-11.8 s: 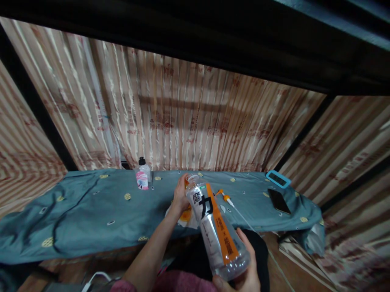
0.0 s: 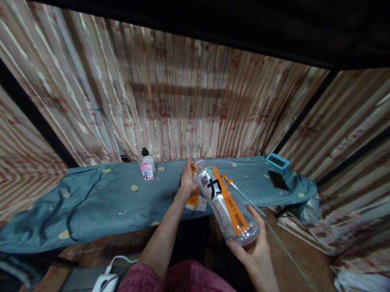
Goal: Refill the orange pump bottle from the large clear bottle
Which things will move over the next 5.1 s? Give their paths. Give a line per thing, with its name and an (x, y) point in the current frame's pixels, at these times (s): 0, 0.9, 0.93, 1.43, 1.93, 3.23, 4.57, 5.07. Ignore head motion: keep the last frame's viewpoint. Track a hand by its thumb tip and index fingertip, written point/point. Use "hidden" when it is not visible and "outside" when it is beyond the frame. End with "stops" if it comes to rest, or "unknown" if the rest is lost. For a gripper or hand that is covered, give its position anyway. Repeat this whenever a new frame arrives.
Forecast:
large clear bottle with orange and silver label: (224, 204) (220, 202) (220, 202) (223, 203) (225, 202) (224, 198) (225, 215) (235, 213)
right hand: (227, 235)/(247, 207) (225, 239)/(245, 206) (225, 239)/(244, 206) (227, 235)/(243, 206) (229, 236)/(245, 206) (232, 232)/(242, 198) (247, 214)/(241, 212) (250, 212)/(243, 213)

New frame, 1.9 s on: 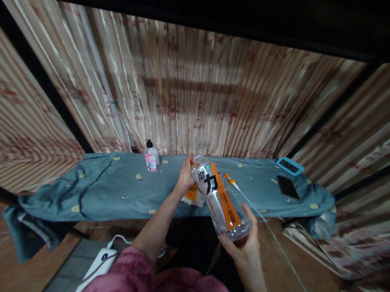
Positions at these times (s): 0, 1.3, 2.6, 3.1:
large clear bottle with orange and silver label: (220, 200) (219, 195) (221, 213) (232, 213)
right hand: (218, 232)/(241, 206) (221, 229)/(239, 198) (243, 215)/(237, 212) (247, 213)/(241, 214)

